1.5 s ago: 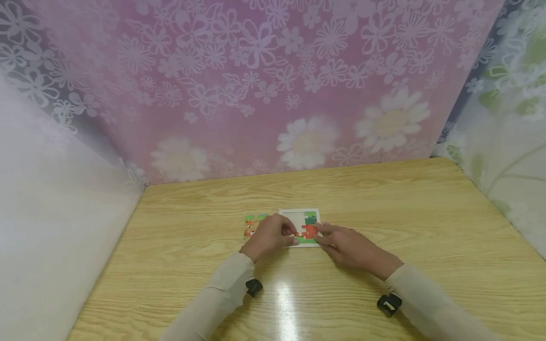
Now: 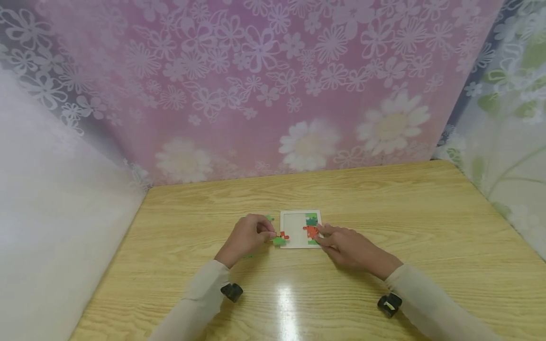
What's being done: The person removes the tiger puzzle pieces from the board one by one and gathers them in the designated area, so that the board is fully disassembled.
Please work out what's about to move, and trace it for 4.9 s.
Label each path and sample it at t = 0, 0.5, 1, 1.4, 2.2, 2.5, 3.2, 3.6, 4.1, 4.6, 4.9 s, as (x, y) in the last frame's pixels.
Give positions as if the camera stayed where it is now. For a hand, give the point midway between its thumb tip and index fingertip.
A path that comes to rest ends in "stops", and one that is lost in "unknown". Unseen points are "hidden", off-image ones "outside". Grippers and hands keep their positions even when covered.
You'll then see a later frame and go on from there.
orange and green edge puzzle piece: (281, 239) (266, 246) (266, 250) stops
green and teal corner puzzle piece: (311, 220) (311, 220) (311, 220) (311, 220) (311, 220) (311, 220) (311, 220) (311, 220) (316, 218) (315, 217) (303, 212)
left hand: (281, 235) (267, 242) (267, 245) (268, 245) (277, 240) (295, 232) (318, 222) (318, 222) (317, 222) (315, 220) (305, 216)

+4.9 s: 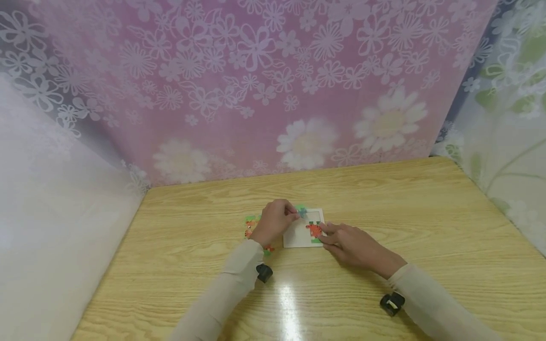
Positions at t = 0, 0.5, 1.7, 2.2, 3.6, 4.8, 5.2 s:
green and teal corner puzzle piece: (301, 210) (276, 212) (280, 218) hidden (280, 218) stops
orange puzzle piece with teal tips: (314, 227) (314, 227) (314, 227) (314, 227) (322, 226) (311, 215) (292, 217)
left hand: (303, 215) (280, 216) (282, 222) (300, 221) (323, 228) (311, 215) (293, 217)

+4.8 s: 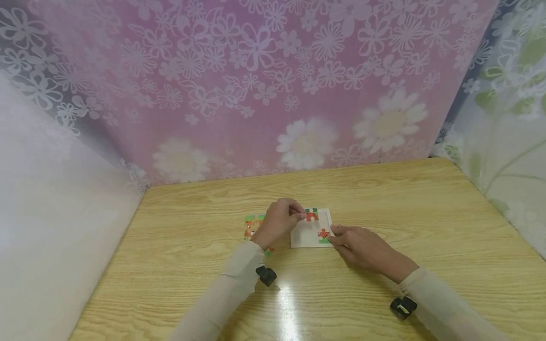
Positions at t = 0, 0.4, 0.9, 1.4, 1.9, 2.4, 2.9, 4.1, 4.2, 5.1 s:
orange puzzle piece with teal tips: (311, 215) (293, 217) (278, 229) stops
left hand: (311, 215) (293, 217) (280, 228) (280, 230) (281, 230) (281, 230) (288, 228) (327, 237) stops

